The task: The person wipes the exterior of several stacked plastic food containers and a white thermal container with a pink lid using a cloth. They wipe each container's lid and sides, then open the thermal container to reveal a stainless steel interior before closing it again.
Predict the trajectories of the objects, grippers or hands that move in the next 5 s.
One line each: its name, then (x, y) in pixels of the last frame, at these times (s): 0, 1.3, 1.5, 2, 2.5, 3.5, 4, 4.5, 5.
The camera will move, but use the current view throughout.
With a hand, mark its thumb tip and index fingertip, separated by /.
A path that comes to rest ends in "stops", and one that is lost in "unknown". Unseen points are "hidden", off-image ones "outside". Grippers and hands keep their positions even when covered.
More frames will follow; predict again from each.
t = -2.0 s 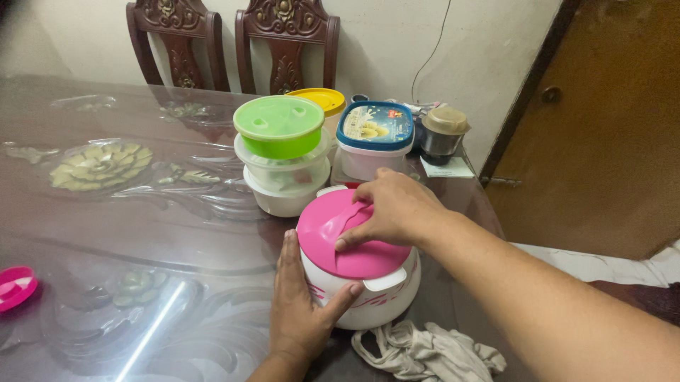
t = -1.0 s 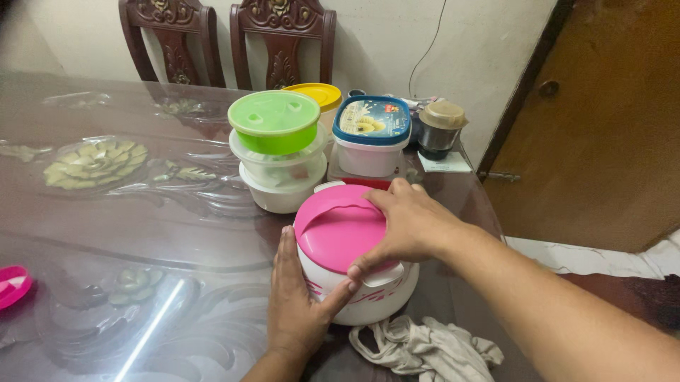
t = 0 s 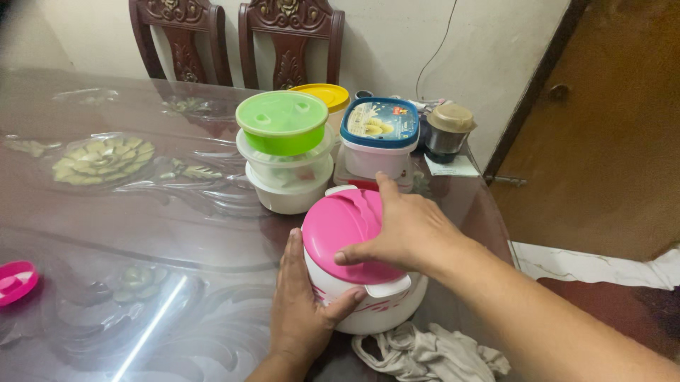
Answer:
white thermal container: (368, 298) (366, 292) (366, 293) (380, 293) (361, 315) (342, 332) (326, 326) (365, 331) (375, 339)
pink lid with handle: (357, 236) (359, 232) (359, 232) (372, 231) (361, 251) (350, 265) (364, 260) (367, 256) (372, 268)
beige wiping cloth: (433, 354) (413, 342) (460, 315) (490, 247) (458, 209) (396, 298) (409, 304) (432, 252) (414, 247)
left hand: (360, 293)/(290, 232) (355, 284)/(290, 229) (356, 286)/(293, 229) (401, 237)/(340, 202) (359, 251)/(351, 220) (344, 248)/(296, 216) (358, 239)/(346, 215) (354, 225)/(341, 204) (360, 241)/(343, 210)
right hand: (339, 265)/(387, 171) (427, 354)/(429, 326) (457, 281)/(467, 272) (500, 149)/(481, 173) (477, 133)/(477, 121) (371, 250)/(369, 232) (422, 223)/(427, 213) (479, 189)/(486, 190) (416, 247)/(393, 239)

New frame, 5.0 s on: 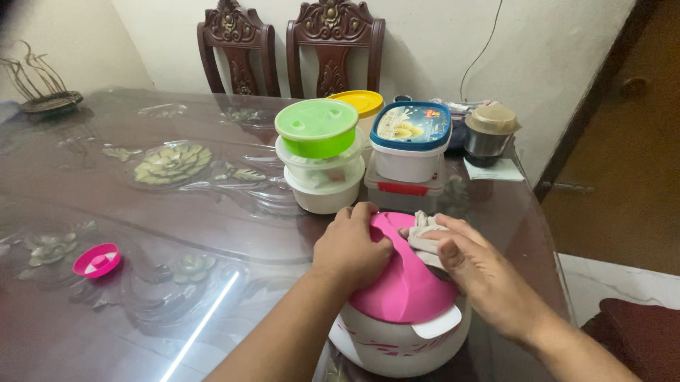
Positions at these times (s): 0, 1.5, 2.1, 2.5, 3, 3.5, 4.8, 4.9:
white thermal container: (398, 337) (400, 331) (395, 336) (397, 333) (399, 333) (401, 338) (425, 353) (424, 354)
pink lid with handle: (399, 267) (402, 266) (397, 267) (401, 265) (400, 267) (403, 271) (432, 310) (432, 309)
beige wiping cloth: (428, 242) (410, 209) (451, 251) (435, 238) (431, 218) (441, 239) (444, 226) (451, 231)
left hand: (386, 240)/(372, 209) (398, 201)/(366, 196) (391, 208)/(382, 206) (403, 206)/(395, 204) (400, 209)/(395, 205) (405, 214)/(402, 209) (450, 261)/(422, 184) (452, 261)/(422, 183)
right hand: (440, 246)/(419, 239) (397, 219)/(395, 205) (448, 272)/(456, 264) (426, 247)/(439, 233) (422, 240)/(418, 214) (434, 258)/(429, 232) (427, 229)/(430, 224) (442, 233)/(441, 225)

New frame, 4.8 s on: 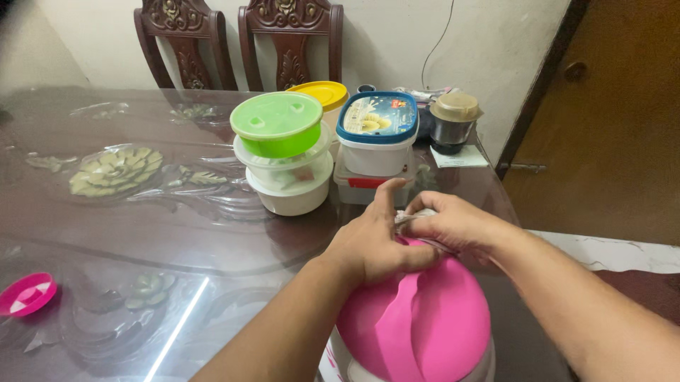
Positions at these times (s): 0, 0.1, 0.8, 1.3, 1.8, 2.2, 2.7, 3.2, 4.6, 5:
white thermal container: (409, 359) (408, 360) (412, 376) (413, 371) (419, 311) (413, 317) (416, 320) (388, 318) (421, 322) (423, 324)
pink lid with handle: (412, 311) (412, 310) (416, 303) (415, 299) (421, 247) (420, 253) (424, 255) (411, 250) (417, 251) (421, 254)
beige wiping cloth: (419, 222) (426, 227) (423, 213) (441, 216) (507, 213) (456, 223) (518, 207) (455, 245) (480, 229) (476, 221)
left hand: (428, 261)/(393, 181) (430, 261)/(394, 180) (431, 250)/(395, 178) (427, 246)/(386, 190) (404, 201)/(370, 172) (433, 226)/(420, 233) (438, 219)/(414, 228) (424, 213)/(420, 208) (419, 229)/(403, 214) (422, 234)/(409, 217)
right hand: (402, 227)/(405, 221) (417, 230)/(415, 221) (418, 224)/(415, 210) (438, 226)/(433, 208) (499, 194)/(488, 189) (449, 230)/(451, 223) (515, 182)/(529, 170) (416, 286)/(432, 259) (476, 234)/(475, 223) (464, 222)/(467, 216)

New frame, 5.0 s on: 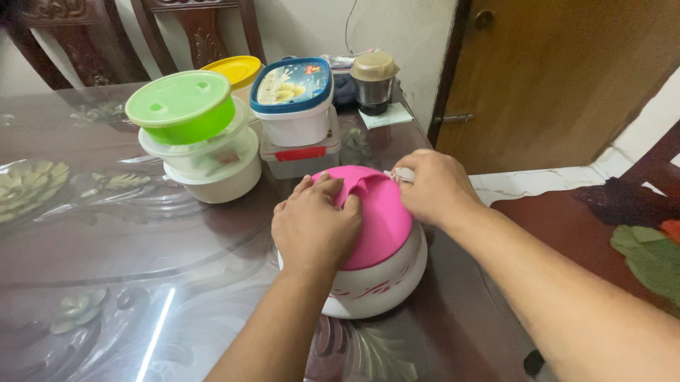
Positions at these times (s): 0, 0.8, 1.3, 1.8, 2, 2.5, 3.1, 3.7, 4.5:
white thermal container: (367, 283) (362, 281) (367, 281) (367, 282) (369, 280) (344, 287) (349, 280) (350, 279) (345, 282)
pink lid with handle: (355, 218) (351, 214) (355, 215) (342, 220) (348, 216) (340, 220) (341, 214) (339, 213) (332, 218)
beige wiping cloth: (403, 175) (407, 162) (411, 165) (419, 207) (408, 173) (401, 172) (403, 173) (406, 152) (358, 217)
left hand: (352, 197)/(339, 183) (348, 200)/(337, 179) (345, 200)/(341, 178) (338, 204)/(324, 186) (343, 206)/(331, 183) (345, 206)/(355, 180) (333, 195)/(332, 174) (344, 239)/(253, 173) (330, 283)/(250, 199)
right hand: (391, 179)/(395, 172) (395, 172)/(395, 171) (398, 169)/(397, 168) (406, 207)/(407, 202) (396, 177)/(397, 180) (384, 174)/(382, 176) (388, 175)/(387, 175) (386, 155)/(380, 124) (307, 214)/(341, 184)

